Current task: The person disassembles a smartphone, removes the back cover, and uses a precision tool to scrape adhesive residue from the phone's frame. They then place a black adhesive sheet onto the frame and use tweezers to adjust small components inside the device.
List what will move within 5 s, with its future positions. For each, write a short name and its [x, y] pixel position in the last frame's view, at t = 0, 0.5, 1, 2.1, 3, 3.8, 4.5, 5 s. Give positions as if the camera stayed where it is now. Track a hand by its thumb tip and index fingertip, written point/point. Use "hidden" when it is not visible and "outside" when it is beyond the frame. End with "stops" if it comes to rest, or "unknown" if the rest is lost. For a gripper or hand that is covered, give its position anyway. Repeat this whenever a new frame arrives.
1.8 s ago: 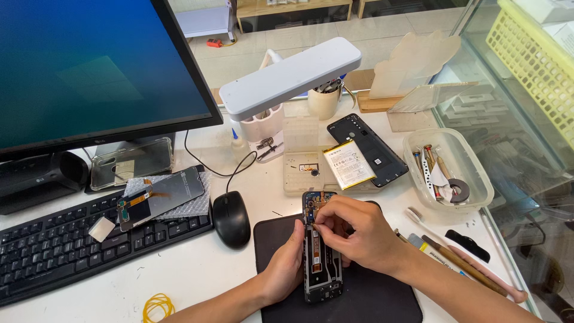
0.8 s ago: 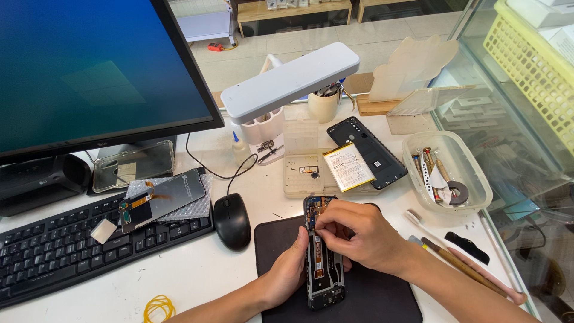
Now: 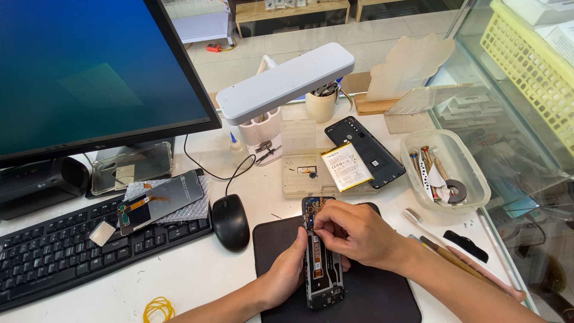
smartphone frame with metal plate: [323, 255] [318, 250] [314, 247] [303, 222] [314, 203] [367, 281] [343, 268] [329, 266]
phone display panel with silver and dark red backing: hidden hidden hidden hidden [294, 217] [144, 270] hidden hidden
left hand: [299, 226]/[340, 245] [293, 221]/[335, 239] [291, 219]/[332, 241] [276, 213]/[310, 198] [295, 223]/[313, 219] [131, 260]/[136, 248] unknown
right hand: [321, 233]/[320, 226] [319, 232]/[312, 219] [321, 237]/[323, 230] [300, 269]/[316, 188] [314, 251]/[335, 178] [372, 281]/[350, 261] [369, 275]/[355, 239] [447, 253]/[445, 239]

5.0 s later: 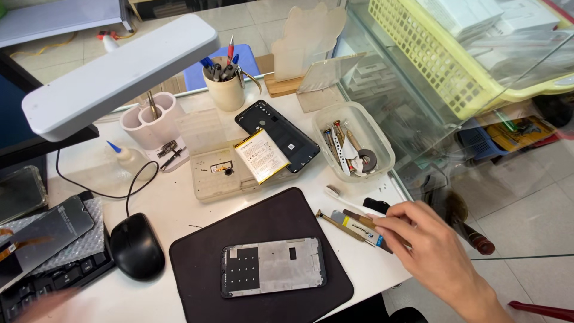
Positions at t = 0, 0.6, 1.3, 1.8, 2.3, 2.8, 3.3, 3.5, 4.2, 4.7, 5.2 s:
smartphone frame with metal plate: [274, 267] [281, 282] [272, 296] [275, 295] [276, 297] [274, 298] [269, 284] [269, 285] [273, 293] stops
silver precision knife: hidden hidden [400, 208] [383, 254] [356, 269] [356, 269] [359, 281] [360, 294] [365, 276] [362, 273] [355, 269]
left hand: outside/[186, 287] [265, 286]/[272, 268] outside/[278, 291] outside/[284, 296] [276, 314]/[286, 294] [275, 315]/[285, 295] [304, 301]/[285, 292] [303, 304]/[281, 302] [297, 313]/[297, 288] [292, 305]/[296, 287] [289, 308]/[297, 288]
right hand: [381, 234]/[378, 220] [410, 223]/[410, 205] [399, 213]/[408, 210] [384, 255]/[363, 246] [340, 272]/[333, 261] [337, 273]/[332, 260] [341, 294]/[335, 286] [342, 304]/[335, 298] [345, 274]/[342, 262] [343, 272]/[339, 259] [338, 270]/[333, 257]

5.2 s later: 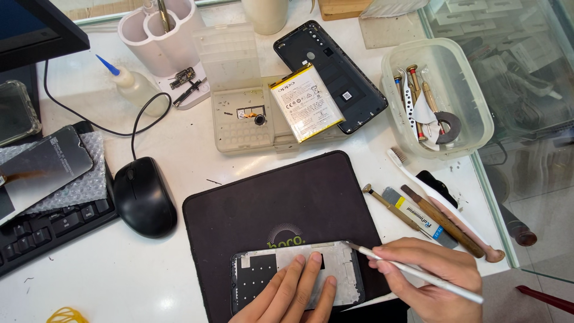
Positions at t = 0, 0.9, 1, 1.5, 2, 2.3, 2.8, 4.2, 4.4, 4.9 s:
silver precision knife: [414, 272] [419, 272] [418, 272] [408, 275] [406, 270] [404, 269] [397, 268] [402, 272] [393, 274] [389, 277]
right hand: [382, 262]/[379, 246] [384, 262]/[383, 246] [382, 261]/[380, 245] [373, 265]/[369, 247] [375, 267]/[369, 253] [374, 268]/[367, 253] [370, 267]/[361, 251] [367, 263]/[364, 246] [362, 262]/[359, 247] [354, 261]/[352, 244]

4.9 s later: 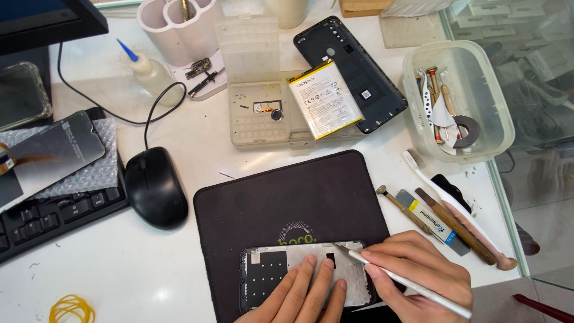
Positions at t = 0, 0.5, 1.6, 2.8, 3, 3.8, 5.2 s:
smartphone frame with metal plate: [305, 278] [293, 275] [273, 281] [297, 293] stops
silver precision knife: [403, 280] [346, 281] [305, 283] [381, 273] [388, 272] [362, 270] [329, 296]
left hand: [328, 295]/[335, 275] [329, 292]/[329, 284] [319, 297]/[315, 280] unknown
right hand: [367, 263]/[366, 245] [318, 273]/[318, 250] [277, 288]/[272, 258] unknown

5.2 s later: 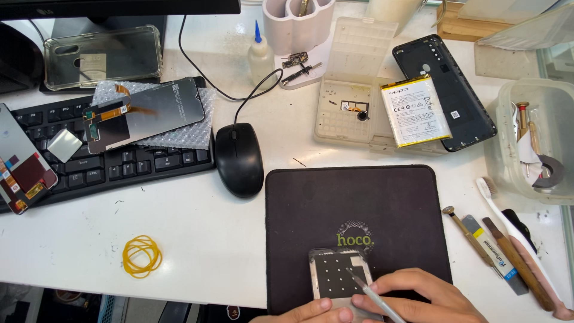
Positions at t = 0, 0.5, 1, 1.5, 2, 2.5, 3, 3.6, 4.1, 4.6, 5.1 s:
smartphone frame with metal plate: [344, 293] [364, 281] [345, 285] [344, 282] [342, 282] [342, 282] [342, 282] [341, 281] [312, 272] [310, 270] [303, 265]
silver precision knife: [378, 301] [378, 305] [459, 292] [470, 290] [467, 286] [466, 284] [462, 282] [411, 284] [373, 280] [379, 281] [349, 280]
left hand: outside/[351, 316] [339, 304]/[350, 286] [334, 301]/[344, 284] [334, 298]/[346, 286] [334, 298]/[345, 287] [334, 298]/[345, 287] [333, 298]/[345, 286] [332, 298]/[346, 281] [328, 300]/[343, 282] [325, 299]/[339, 283] [325, 302]/[331, 295]
right hand: outside/[369, 301] [374, 305]/[374, 304] [462, 291]/[446, 269] [438, 282]/[431, 267] [437, 278]/[431, 264] [435, 278]/[428, 263] [434, 275]/[427, 260] [382, 279]/[384, 257] [349, 279]/[349, 257] [353, 279]/[353, 255] [320, 281]/[319, 258]

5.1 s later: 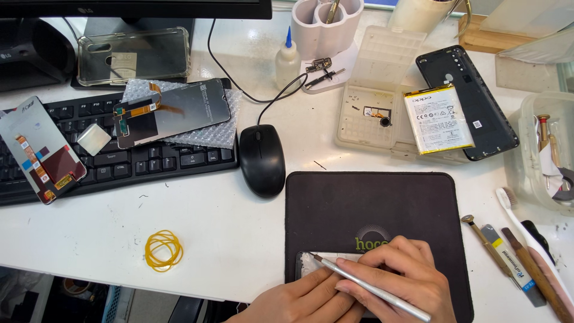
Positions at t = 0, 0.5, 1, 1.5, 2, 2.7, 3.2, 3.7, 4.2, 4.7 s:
smartphone frame with metal plate: [323, 269] [321, 268] [362, 286] [361, 298] [356, 299] [355, 297] stops
silver precision knife: [370, 286] [373, 287] [427, 273] [463, 295] [453, 293] [447, 289] [441, 289] [437, 293] [407, 298] [411, 296]
left hand: [345, 307]/[351, 300] [343, 308]/[349, 299] [351, 310]/[361, 299] [347, 305]/[365, 287] [358, 311]/[367, 303] stops
right hand: [340, 285]/[340, 262] [346, 284]/[344, 263] [399, 271]/[394, 249] [446, 283]/[432, 273] [424, 290]/[415, 280] [420, 283]/[409, 276] [416, 282]/[404, 273] [410, 285]/[403, 269] [383, 289]/[380, 270] [386, 288]/[383, 269]

